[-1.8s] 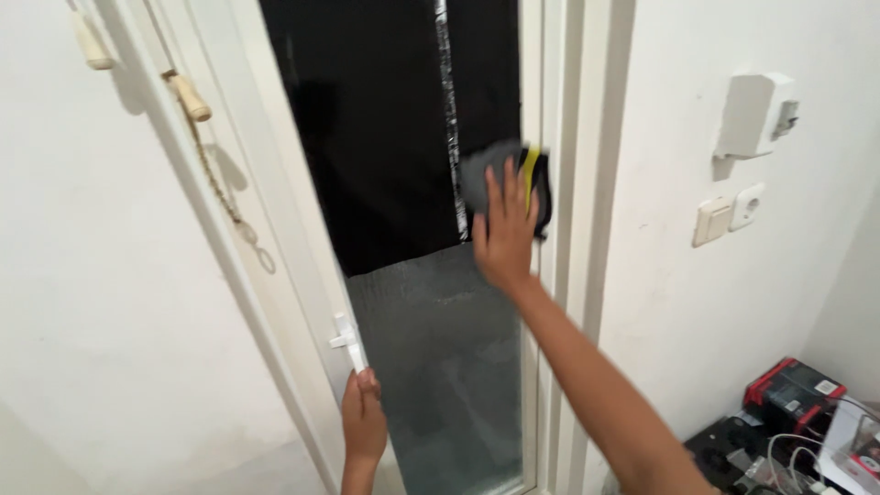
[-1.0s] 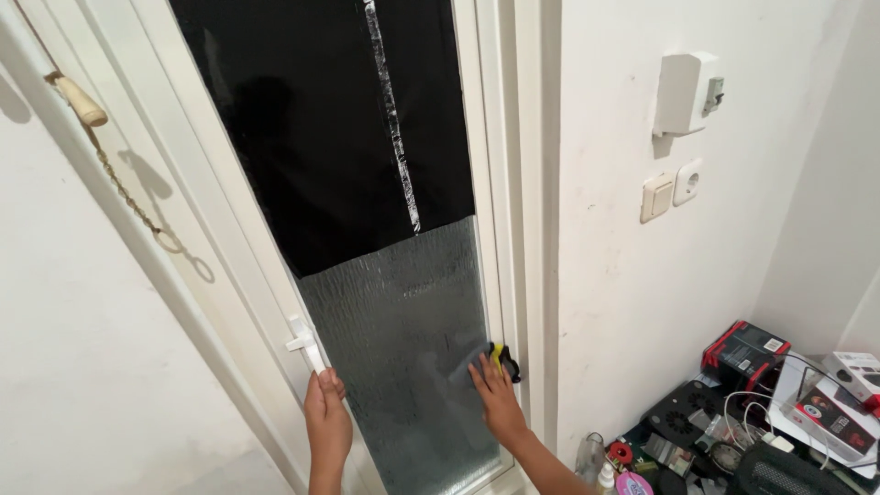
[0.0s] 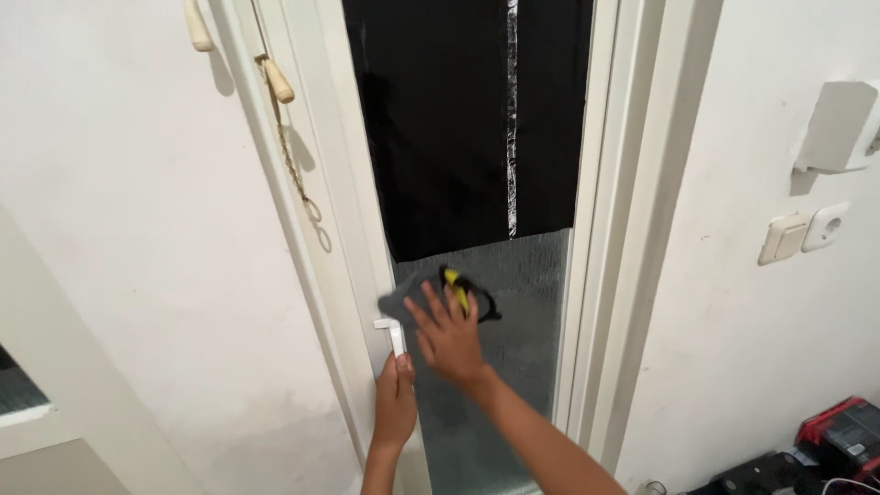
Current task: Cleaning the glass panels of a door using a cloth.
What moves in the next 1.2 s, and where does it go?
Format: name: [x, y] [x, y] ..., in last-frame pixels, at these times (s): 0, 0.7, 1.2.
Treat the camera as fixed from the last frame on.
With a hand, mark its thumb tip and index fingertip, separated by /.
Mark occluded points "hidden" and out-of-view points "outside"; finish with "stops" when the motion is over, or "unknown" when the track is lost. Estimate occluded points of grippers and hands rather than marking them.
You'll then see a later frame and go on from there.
gray and yellow cleaning cloth: [435, 298] [460, 404] [461, 421]
right hand: [421, 330]/[411, 299] [438, 432]/[428, 411] [450, 447]/[438, 423]

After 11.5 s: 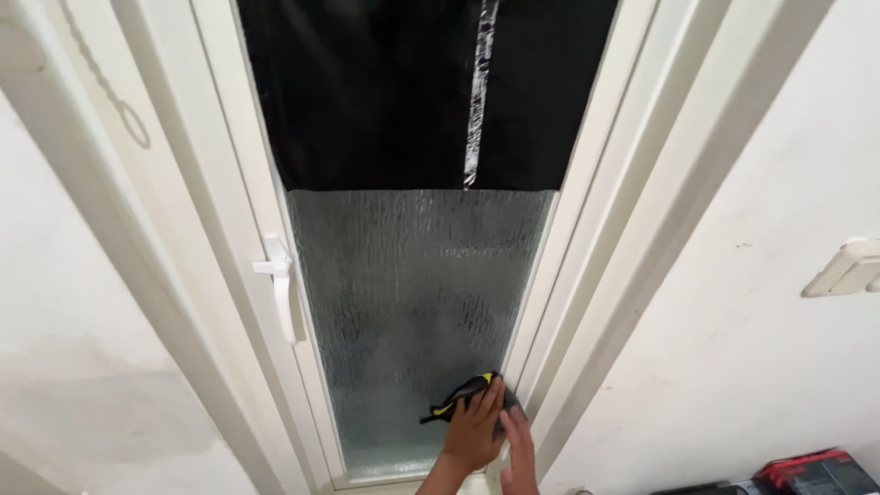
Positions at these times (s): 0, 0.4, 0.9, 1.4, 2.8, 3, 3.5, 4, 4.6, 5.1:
gray and yellow cleaning cloth: [474, 399] [421, 369] [365, 343] [477, 313] [379, 285] [362, 278] [477, 268] [358, 304] [460, 265] [411, 298]
left hand: [499, 426]/[495, 385] [458, 394]/[451, 348] [419, 345]/[399, 308] [501, 349]/[522, 310] [436, 317]/[449, 276] [436, 305]/[437, 258] [518, 298]/[541, 261] [409, 321]/[417, 284] [498, 290]/[512, 251] [465, 304]/[464, 296]
right hand: [509, 455]/[510, 410] [466, 419]/[488, 359] [361, 395]/[370, 330] [478, 354]/[507, 308] [390, 333]/[397, 282] [387, 321]/[385, 268] [490, 307]/[504, 262] [371, 334]/[376, 292] [471, 289]/[479, 256] [412, 291]/[430, 276]

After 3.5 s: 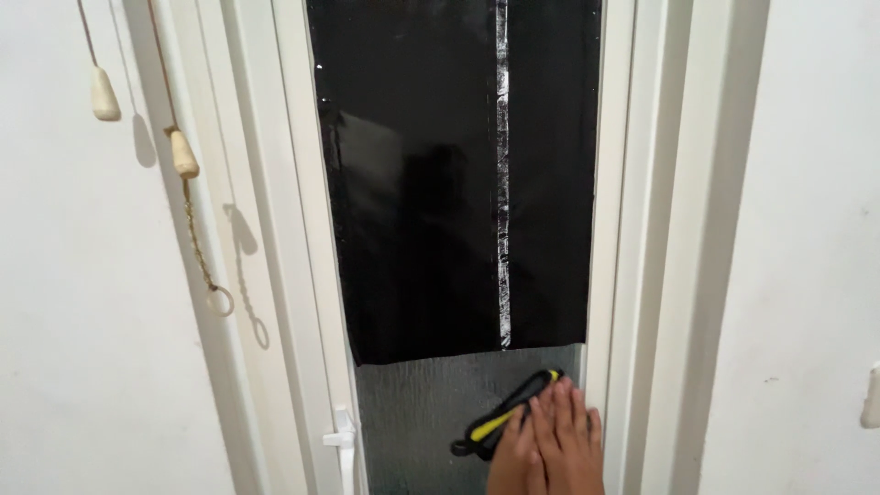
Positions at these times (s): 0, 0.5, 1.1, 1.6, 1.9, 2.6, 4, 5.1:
gray and yellow cleaning cloth: [514, 410] [416, 455] [499, 410] [460, 452] [420, 441] [534, 464] [525, 423] [569, 445]
left hand: [557, 436]/[566, 395] [461, 471]/[464, 429] [537, 430]/[541, 390] [510, 450]/[507, 438] [472, 462]/[469, 415] outside/[583, 455] [560, 454]/[572, 408] [401, 473]/[401, 441]
right hand: [533, 447]/[535, 400] [429, 485]/[430, 441] [513, 433]/[514, 398] [460, 447]/[474, 429] [432, 471]/[430, 426] outside/[544, 450] [534, 469]/[540, 410] [590, 430]/[615, 397]

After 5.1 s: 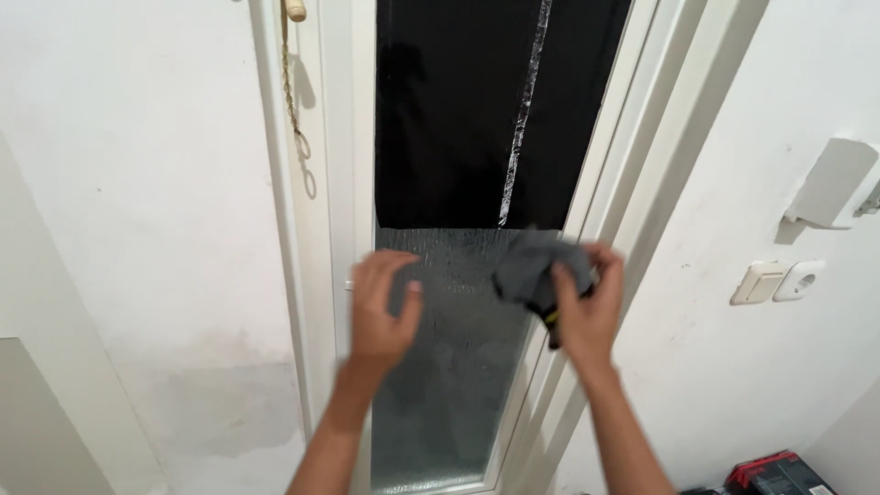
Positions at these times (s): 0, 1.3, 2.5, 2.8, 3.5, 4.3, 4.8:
gray and yellow cleaning cloth: [540, 275] [524, 86] [433, 222] [435, 280] [487, 191] [570, 48] [551, 114]
left hand: [413, 284]/[415, 261] [386, 297]/[385, 281] [381, 298]/[377, 295] [380, 302]/[376, 299] [376, 305]/[373, 301] [373, 312]/[373, 304] [368, 309]/[370, 301]
right hand: [558, 266]/[582, 244] [473, 93]/[499, 43] [398, 246]/[391, 203] [424, 300]/[396, 276] outside [530, 67]/[548, 12] [515, 129]/[531, 81]

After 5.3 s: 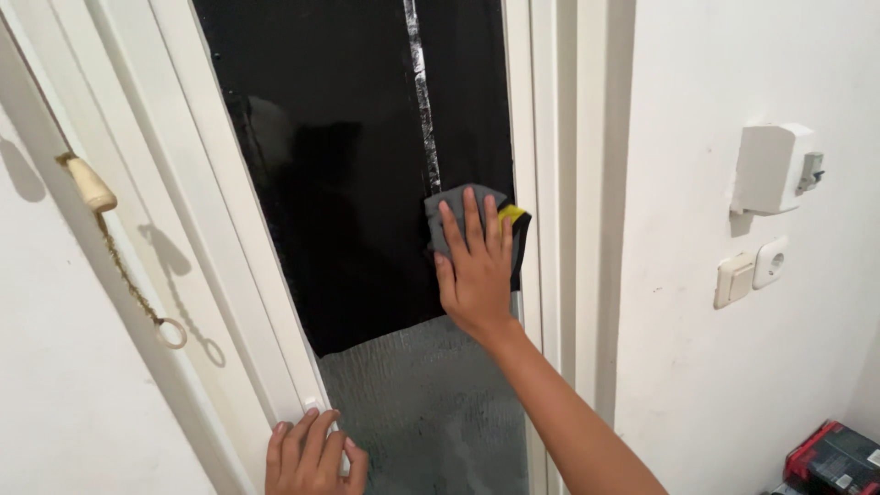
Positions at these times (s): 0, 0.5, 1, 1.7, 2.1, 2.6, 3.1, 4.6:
gray and yellow cleaning cloth: [476, 228] [468, 277] [418, 383] [486, 11] outside [264, 68] [296, 184] hidden
left hand: [341, 445]/[340, 435] [339, 445]/[336, 436] [340, 443]/[335, 440] [347, 455]/[335, 453] [348, 454]/[339, 448] [348, 453]/[340, 449] [343, 452]/[336, 446] [353, 446]/[349, 438]
right hand: [441, 253]/[443, 205] [430, 298]/[448, 253] [405, 415]/[371, 405] [477, 33]/outside outside [232, 114]/[189, 35] [275, 231]/[242, 167] unknown

